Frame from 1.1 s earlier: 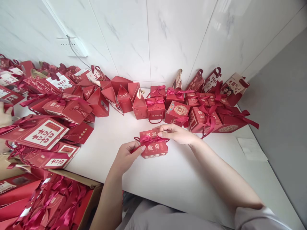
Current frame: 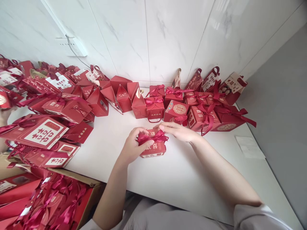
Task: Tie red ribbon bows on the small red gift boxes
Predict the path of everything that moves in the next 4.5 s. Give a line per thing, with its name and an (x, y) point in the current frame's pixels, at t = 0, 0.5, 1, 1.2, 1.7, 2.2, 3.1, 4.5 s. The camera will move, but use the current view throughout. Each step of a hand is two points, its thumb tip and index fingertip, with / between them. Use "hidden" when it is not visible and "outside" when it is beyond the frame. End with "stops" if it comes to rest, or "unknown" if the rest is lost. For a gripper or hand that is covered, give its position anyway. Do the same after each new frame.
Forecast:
left hand: (152, 139)/(149, 136) (144, 133)/(142, 140) (144, 124)/(150, 128) (141, 123)/(141, 135) (150, 140)/(144, 143) (147, 135)/(142, 143) (148, 136)/(139, 144) (154, 138)/(154, 130)
right hand: (159, 127)/(156, 134) (141, 164)/(142, 161) (143, 171)/(133, 162) (152, 177)/(139, 169) (165, 138)/(158, 133) (158, 136)/(165, 141) (159, 139)/(165, 142) (169, 133)/(166, 136)

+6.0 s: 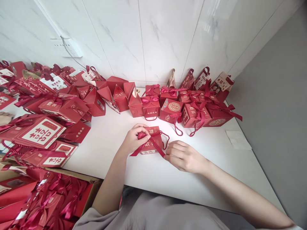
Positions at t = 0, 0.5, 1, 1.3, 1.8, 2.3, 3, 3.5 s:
left hand: (150, 136)/(148, 136) (142, 134)/(143, 133) (141, 133)/(139, 136) (146, 132)/(136, 139) (146, 136)/(133, 139) (138, 126)/(137, 140) (140, 122)/(142, 129) (145, 155)/(135, 127)
right hand: (168, 159)/(166, 161) (161, 124)/(161, 129) (156, 132)/(158, 138) (155, 134)/(162, 141) (154, 135)/(161, 142) (157, 128)/(162, 135) (154, 135)/(162, 140) (158, 130)/(158, 126)

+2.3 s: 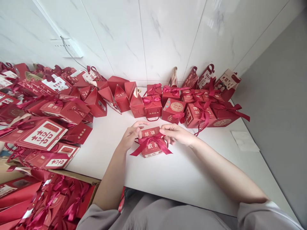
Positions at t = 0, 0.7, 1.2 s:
left hand: (140, 128)/(138, 142) (142, 123)/(144, 130) (148, 158)/(137, 128)
right hand: (159, 130)/(164, 137) (157, 137)/(165, 142) (161, 133)/(160, 128)

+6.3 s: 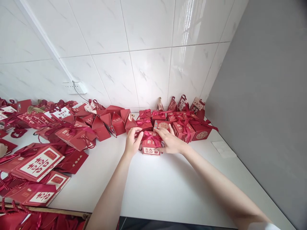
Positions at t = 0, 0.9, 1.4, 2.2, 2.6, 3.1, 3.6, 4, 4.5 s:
small red gift box with ribbon bow: (151, 143) (151, 149) (156, 152) (155, 152) (149, 146) (148, 144) (150, 123) stops
left hand: (142, 133)/(142, 130) (149, 146)/(146, 132) (151, 147)/(149, 146) (157, 142)/(145, 140) (148, 129)/(146, 127) (139, 128)/(140, 122) (142, 114)/(143, 115) (139, 112)/(143, 114) (137, 112)/(145, 114)
right hand: (156, 150)/(153, 128) (154, 137)/(161, 141) (153, 132)/(161, 140) (155, 133)/(164, 139) (156, 131)/(156, 128) (155, 146)/(152, 120) (162, 109)/(154, 109) (154, 114)/(152, 111) (154, 114)/(153, 109)

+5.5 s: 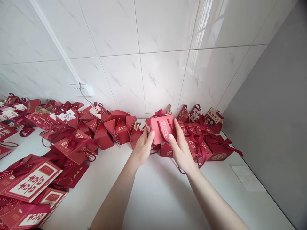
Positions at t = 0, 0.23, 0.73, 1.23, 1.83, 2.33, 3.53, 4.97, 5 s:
small red gift box with ribbon bow: (161, 129) (158, 128) (151, 130) (159, 130) (148, 129) (158, 132) (152, 143) (153, 179) (154, 180)
left hand: (155, 131)/(154, 122) (149, 128)/(152, 123) (134, 126)/(144, 120) (148, 128)/(146, 119) (141, 126)/(151, 125) (152, 132)/(161, 128) (140, 142)/(142, 134) (169, 185)/(152, 162) (168, 188)/(152, 164)
right hand: (169, 135)/(176, 119) (169, 135)/(172, 119) (166, 138)/(166, 121) (168, 133)/(166, 121) (166, 136)/(169, 121) (160, 142)/(169, 119) (174, 136)/(173, 136) (169, 170)/(168, 173) (169, 171)/(168, 174)

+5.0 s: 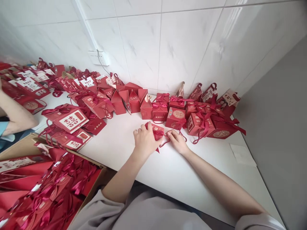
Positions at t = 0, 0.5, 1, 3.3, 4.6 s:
small red gift box with ribbon bow: (155, 134) (98, 187) outside hidden hidden
small red gift box with ribbon bow: (97, 105) (97, 105) (97, 105) (97, 105) (151, 137)
left hand: (165, 140)/(155, 123) (94, 192)/(96, 160) (9, 221)/outside (62, 160)/(64, 145) (142, 131)/(146, 127)
right hand: (168, 133)/(167, 136) (168, 138)/(167, 139) (168, 139)/(168, 140) (165, 139)/(165, 140) (165, 137)/(161, 134)

